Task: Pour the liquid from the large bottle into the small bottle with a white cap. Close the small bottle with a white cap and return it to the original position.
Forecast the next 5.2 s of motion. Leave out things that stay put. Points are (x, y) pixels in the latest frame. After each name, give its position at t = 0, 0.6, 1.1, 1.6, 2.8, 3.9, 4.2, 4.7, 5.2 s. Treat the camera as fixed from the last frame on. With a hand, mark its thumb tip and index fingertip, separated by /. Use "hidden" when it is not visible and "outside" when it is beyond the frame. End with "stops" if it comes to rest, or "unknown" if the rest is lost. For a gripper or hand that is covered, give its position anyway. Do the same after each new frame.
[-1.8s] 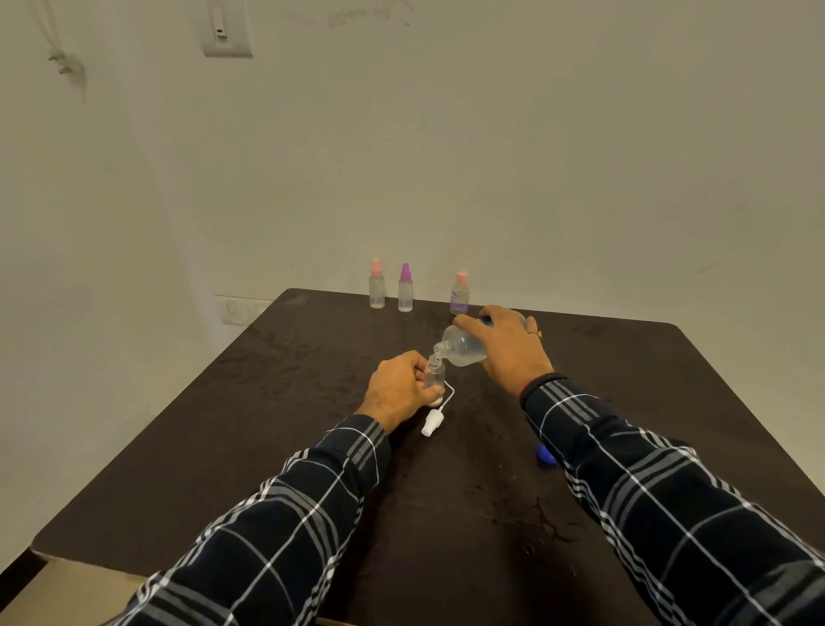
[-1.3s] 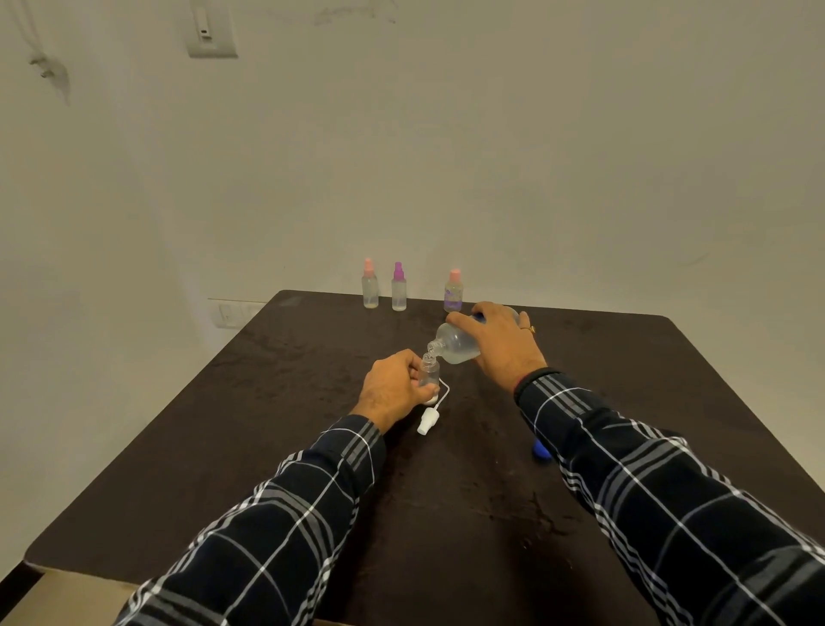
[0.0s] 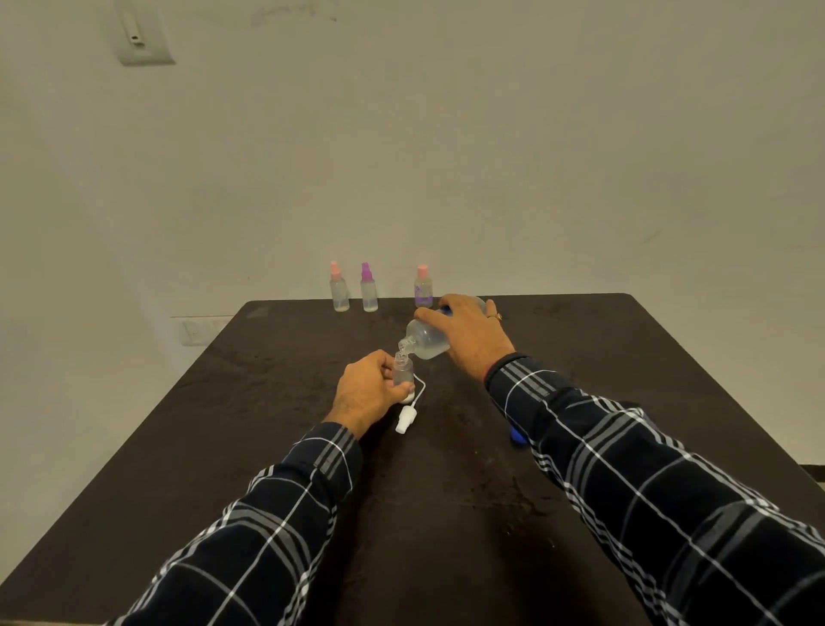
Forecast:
large clear plastic bottle: (445, 329) (445, 328) (445, 328) (445, 328) (445, 329) (461, 341) (465, 336) stops
white spray cap with tube: (406, 418) (406, 418) (406, 418) (406, 418) (406, 418) (406, 418) (406, 418) (409, 421) (441, 331)
right hand: (444, 345)/(419, 311) (445, 342)/(420, 311) (445, 343)/(420, 312) (446, 344)/(420, 311) (444, 343)/(420, 311) (445, 351)/(469, 317) (435, 361)/(451, 341) (413, 422)/(401, 408) (445, 331)/(443, 323)

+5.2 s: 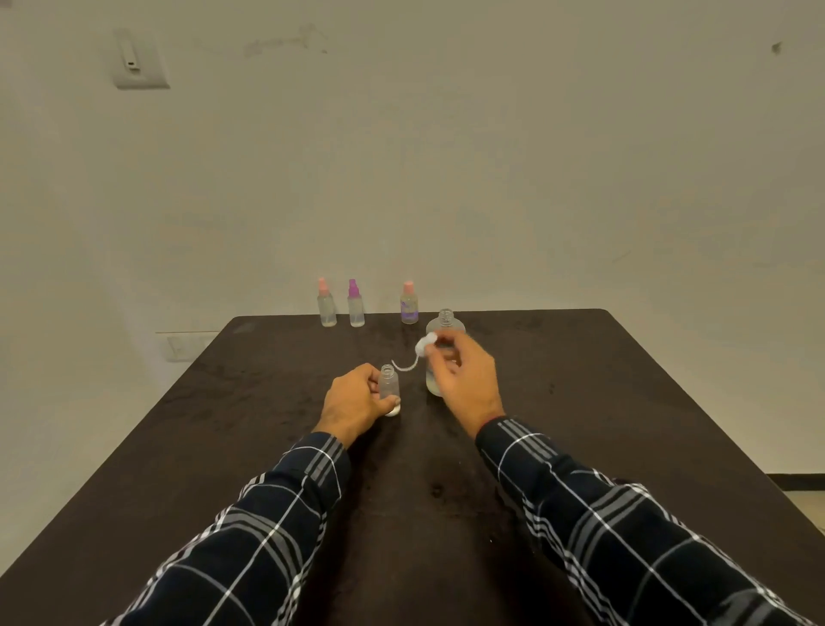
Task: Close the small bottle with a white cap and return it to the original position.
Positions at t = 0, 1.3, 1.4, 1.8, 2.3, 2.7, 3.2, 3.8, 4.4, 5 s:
white spray cap with tube: (425, 345) (404, 328) (398, 339) (386, 362) stops
right hand: (429, 344)/(427, 336) (408, 325)/(408, 318) (401, 337)/(402, 330) (388, 360)/(388, 354) (380, 365)/(390, 364) (383, 374)/(385, 363) (384, 370)/(384, 359) (384, 368)/(386, 361) (378, 376)/(390, 368) (371, 376)/(387, 368)

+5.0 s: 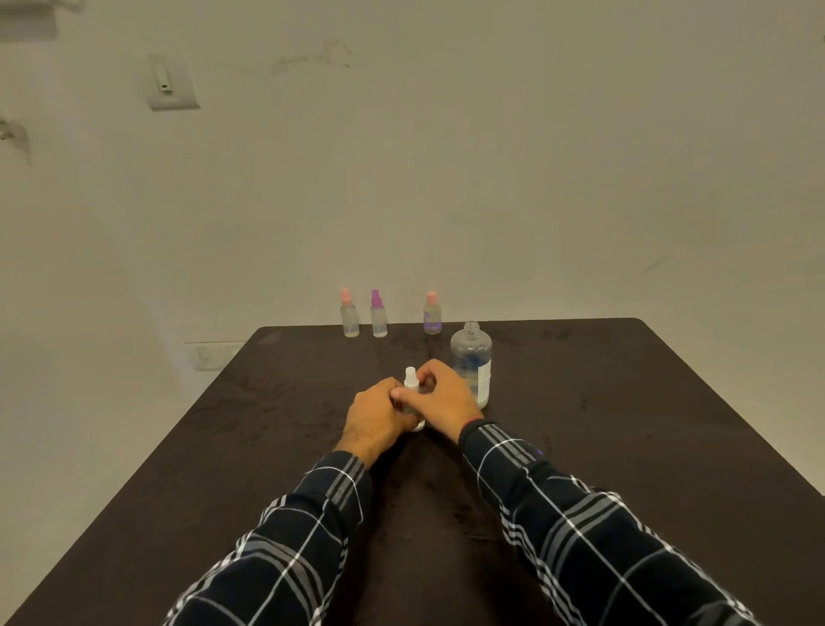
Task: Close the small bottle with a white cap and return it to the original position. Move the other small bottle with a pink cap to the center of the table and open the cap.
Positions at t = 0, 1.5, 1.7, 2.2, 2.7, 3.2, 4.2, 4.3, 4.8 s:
small clear spray bottle: (412, 408) (422, 327) (420, 324) (413, 317) hidden hidden (412, 322) stops
white spray cap with tube: (411, 378) (418, 306) (418, 304) (411, 299) stops
small bottle with purple label: (432, 320) (432, 320) (432, 320) (432, 320) hidden hidden (410, 409) stops
pink screw cap: (432, 297) (432, 297) (432, 297) (432, 297) (437, 301) (443, 305) (408, 379) stops
left hand: (418, 414)/(406, 404) (428, 330)/(414, 325) (425, 326)/(413, 320) (418, 324)/(403, 311) (438, 321)/(433, 283) (442, 306)/(434, 302) (416, 405)/(410, 385) stops
right hand: (394, 389)/(411, 382) (449, 386)/(470, 360) (451, 387)/(472, 362) (451, 390)/(474, 366) (451, 391)/(476, 367) (451, 390)/(476, 366) (421, 384)/(432, 376) (397, 382)/(412, 384) (405, 382)/(408, 366)

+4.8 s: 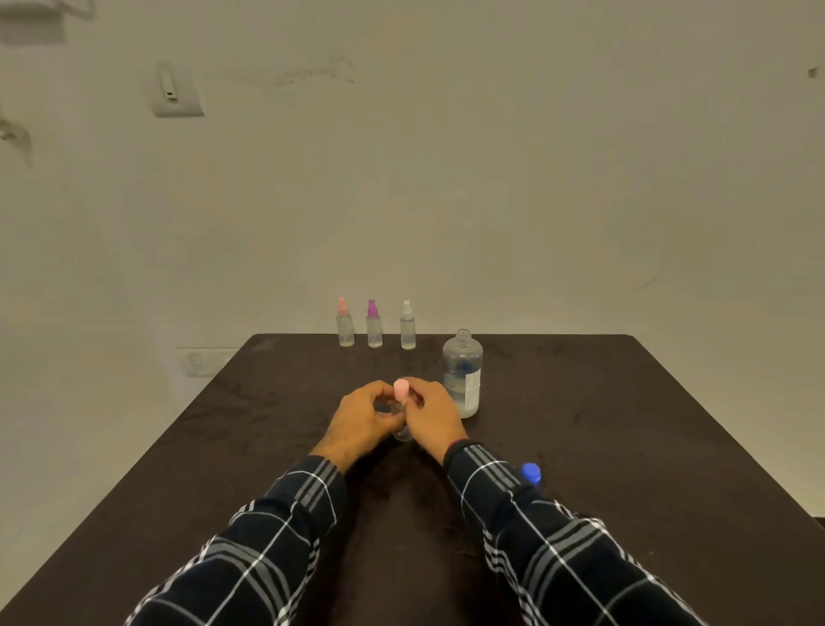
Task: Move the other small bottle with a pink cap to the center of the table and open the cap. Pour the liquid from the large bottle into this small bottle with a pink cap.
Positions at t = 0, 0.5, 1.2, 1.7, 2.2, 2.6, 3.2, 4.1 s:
pink screw cap: (401, 388) (404, 389) (402, 387) (429, 403) (426, 436) stops
right hand: (400, 393)/(403, 377) (388, 393)/(411, 365) (387, 391)/(409, 377) (423, 402)/(430, 397) (451, 378)/(495, 356) (436, 386)/(452, 351) (452, 397)/(436, 356) (455, 393)/(437, 354)

